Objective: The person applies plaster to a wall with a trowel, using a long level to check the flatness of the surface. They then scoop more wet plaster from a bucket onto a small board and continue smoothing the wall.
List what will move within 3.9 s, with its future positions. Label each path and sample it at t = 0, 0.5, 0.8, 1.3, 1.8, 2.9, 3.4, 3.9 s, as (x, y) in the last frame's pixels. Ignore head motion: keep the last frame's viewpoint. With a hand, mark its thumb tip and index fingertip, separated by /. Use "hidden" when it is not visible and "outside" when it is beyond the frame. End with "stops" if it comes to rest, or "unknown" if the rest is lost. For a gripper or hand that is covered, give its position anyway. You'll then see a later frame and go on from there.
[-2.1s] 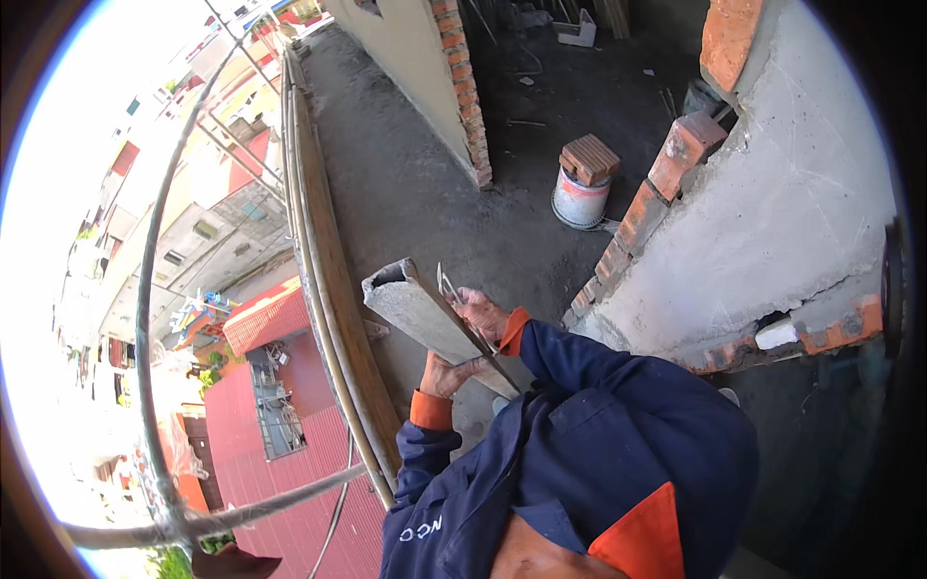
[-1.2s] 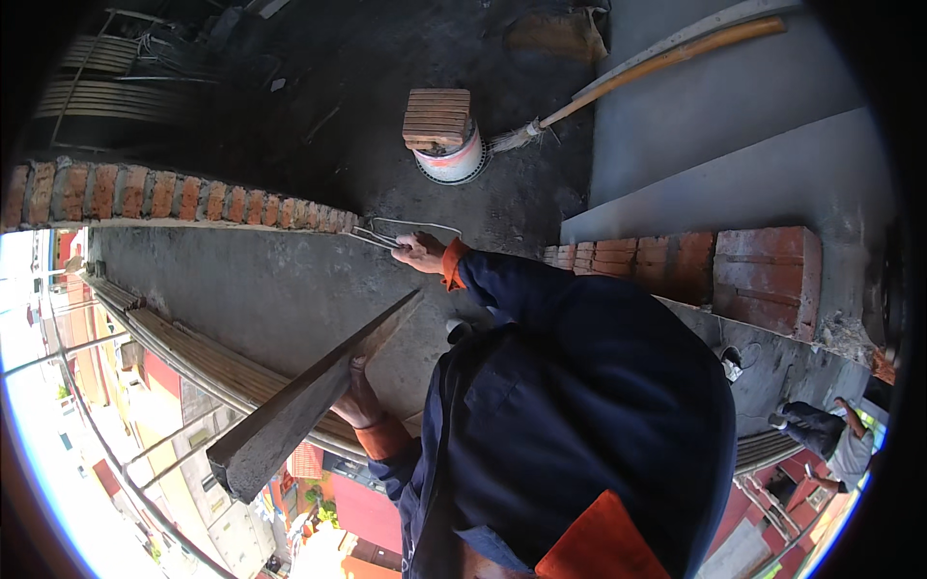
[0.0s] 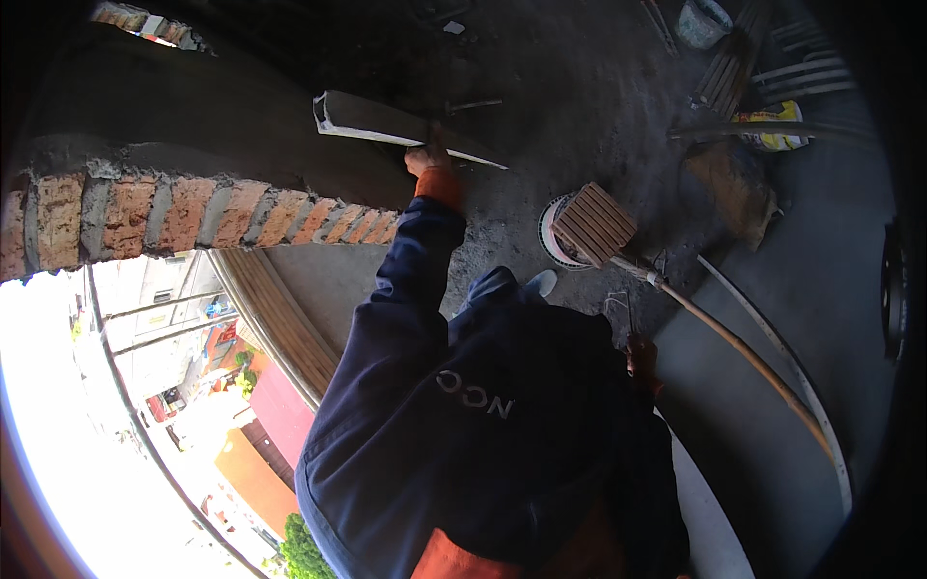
wide mortar-stained hollow straightedge: (403, 130) (359, 101) (345, 95) (341, 87) (361, 92) hidden hidden hidden
bunch of bent rebar clamps: (623, 318) (678, 242) (640, 158) (530, 36) (497, 45) hidden hidden hidden
left hand: (438, 124)/(425, 146) (389, 86)/(379, 110) (367, 89)/(354, 86) (318, 79)/(324, 97) (328, 86)/(330, 103) (619, 328)/(604, 319) (543, 353)/(552, 343) (573, 440)/(571, 427)
right hand: (629, 335)/(627, 335) (699, 242)/(695, 249) (658, 124)/(658, 131) (529, 11)/(527, 7) (623, 211)/(626, 213) (443, 411)/(444, 407) (468, 490)/(468, 484) (444, 489)/(450, 485)

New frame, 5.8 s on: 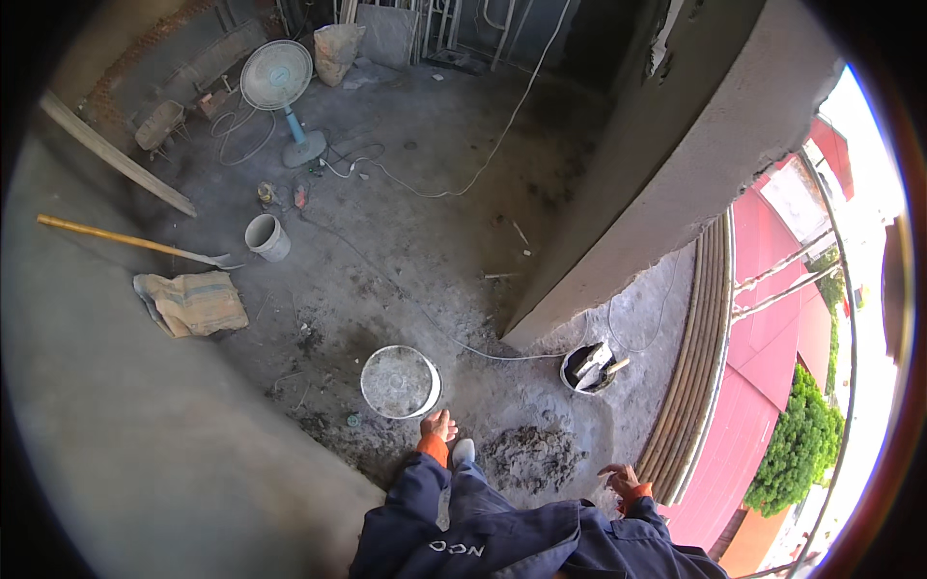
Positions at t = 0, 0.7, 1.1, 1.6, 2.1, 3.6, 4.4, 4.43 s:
left hand: (447, 410)/(445, 411) (574, 436)/(572, 452) (603, 439)/(610, 423) (498, 404)/(505, 400) (544, 451)/(531, 455) (696, 183)/(695, 191) (706, 131)/(704, 133) (708, 130)/(705, 132)
right hand: (613, 476)/(601, 473) (621, 461)/(625, 458) (641, 436)/(665, 397) (601, 499)/(604, 488) (674, 442)/(674, 443) (760, 219)/(753, 224) (750, 149)/(744, 154) (750, 148)/(744, 153)

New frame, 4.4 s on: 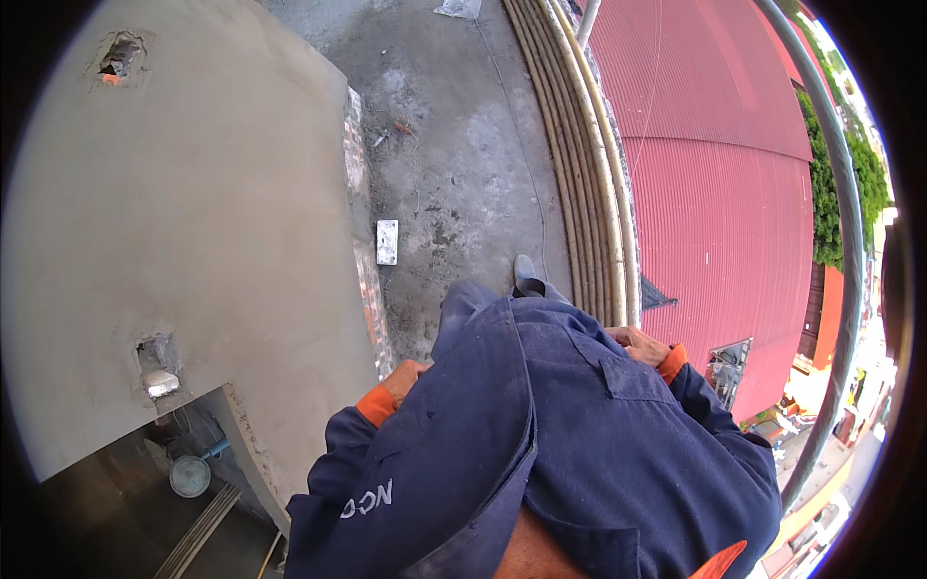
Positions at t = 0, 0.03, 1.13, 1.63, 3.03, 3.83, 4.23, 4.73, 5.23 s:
left hand: (441, 370)/(442, 363) (444, 360)/(446, 353) (343, 30)/(348, 35) outside outside (228, 23)/(232, 23) (223, 36)/(226, 37) (236, 13)/(239, 13) (276, 20)/(283, 19)
right hand: (600, 352)/(589, 342) (602, 342)/(591, 332) outside outside outside (232, 8)/(237, 6) (213, 28)/(217, 26) (225, 10)/(230, 10) outside

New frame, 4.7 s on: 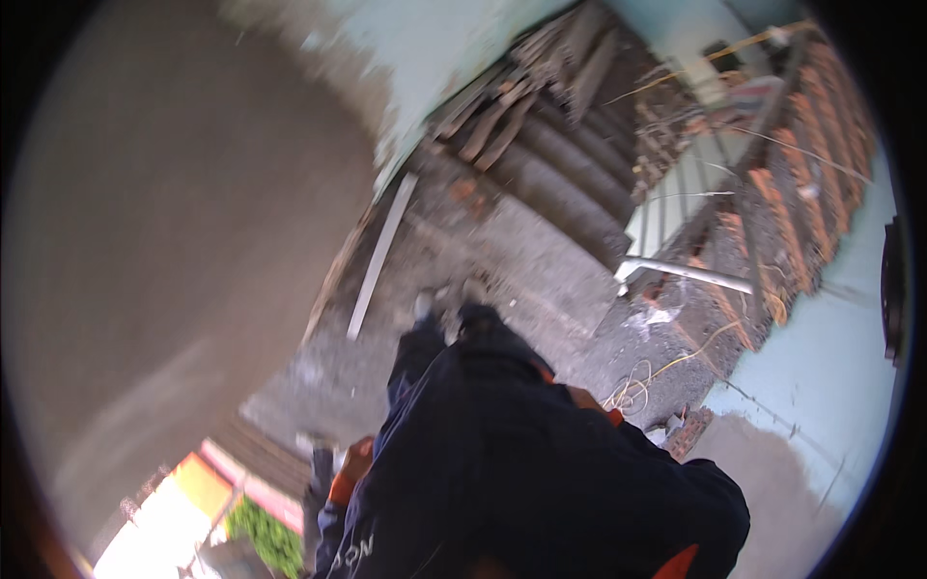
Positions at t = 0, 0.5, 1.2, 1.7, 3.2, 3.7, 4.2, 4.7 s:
long silver aluminium straightedge: (380, 256) (380, 256) (411, 228) (344, 348) outside outside (278, 293) (252, 527)
left hand: (377, 429)/(375, 429) (387, 405)/(384, 409) (399, 258)/(391, 244) (385, 326)/(365, 306) (311, 475)/(317, 470) (315, 488)/(316, 486) (332, 489)/(322, 478) (308, 547)/(290, 552)
right hand: (551, 400)/(554, 395) (581, 412)/(590, 417) (548, 424)/(550, 431) (476, 298)/(471, 278) outside outside (270, 319)/(247, 255) (262, 544)/(253, 524)

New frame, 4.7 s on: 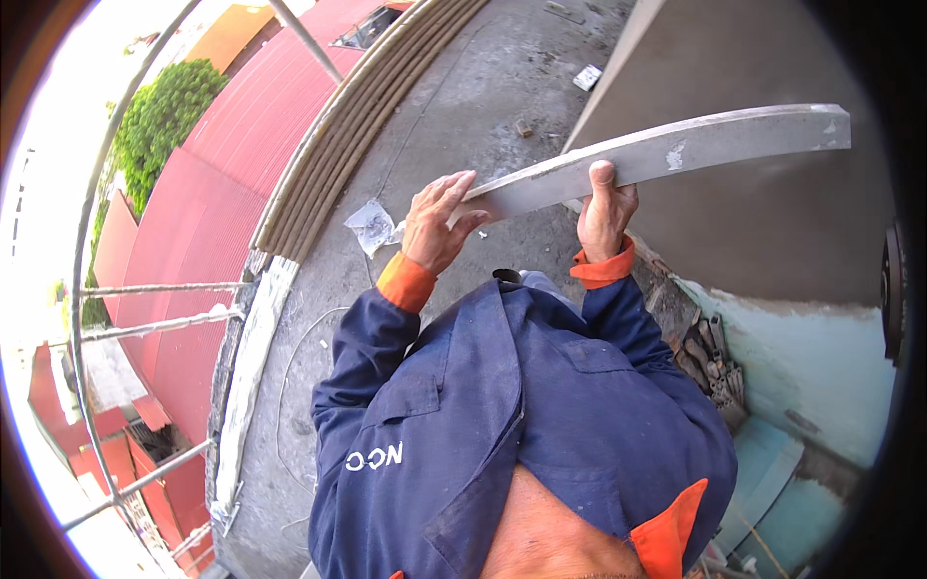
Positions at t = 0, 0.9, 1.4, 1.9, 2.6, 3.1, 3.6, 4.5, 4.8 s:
long silver aluminium straightedge: (623, 161) (407, 16) outside outside outside outside outside stops
left hand: (482, 213)/(473, 172) (357, 68)/(363, 91) outside outside outside outside outside outside outside
right hand: (607, 165)/(604, 152) (378, 37)/(382, 46) outside outside outside outside outside outside outside

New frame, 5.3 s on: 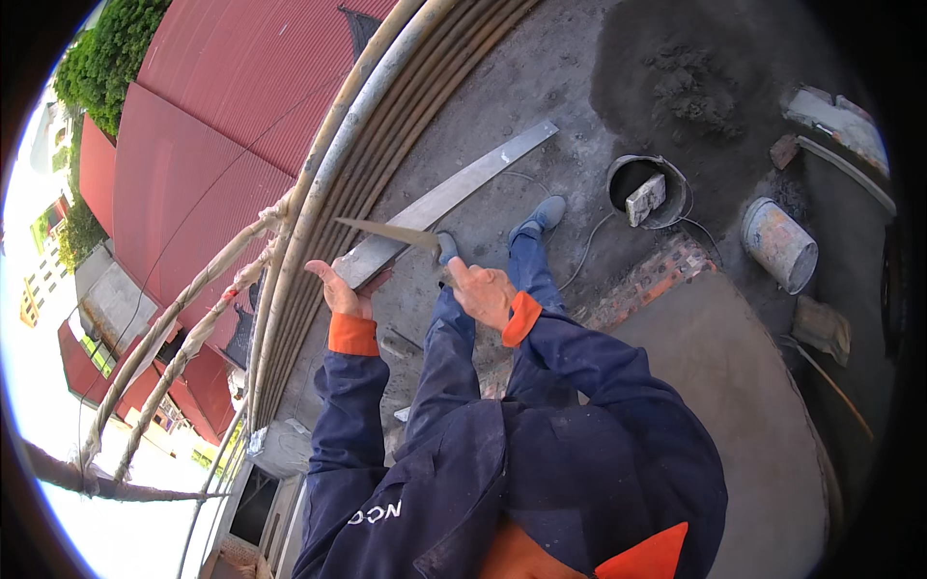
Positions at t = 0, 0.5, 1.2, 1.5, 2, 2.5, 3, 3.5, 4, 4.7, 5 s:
long silver aluminium straightedge: (449, 195) (445, 217) (462, 219) (508, 221) (603, 482) outside (441, 563) (462, 565) (466, 558) stops
pointed trowel with wooden handle: (410, 239) (576, 178) (436, 268) (582, 225) (683, 367) (487, 572) (378, 557) (377, 539) (380, 538) stops
left hand: (306, 264)/(352, 248) (327, 279)/(379, 256) (353, 258)/(403, 244) (459, 249)/(435, 226) outside (472, 571)/outside (447, 557)/(459, 571) (469, 560)/(476, 574) (475, 554)/(482, 566) stops
right hand: (460, 286)/(460, 269) (569, 229)/(582, 222) (470, 331)/(481, 308) (579, 290)/(594, 280) (588, 426)/(624, 383) (474, 575)/(495, 574) (395, 557)/(401, 547) (391, 536)/(394, 527) (393, 533)/(394, 526) stops

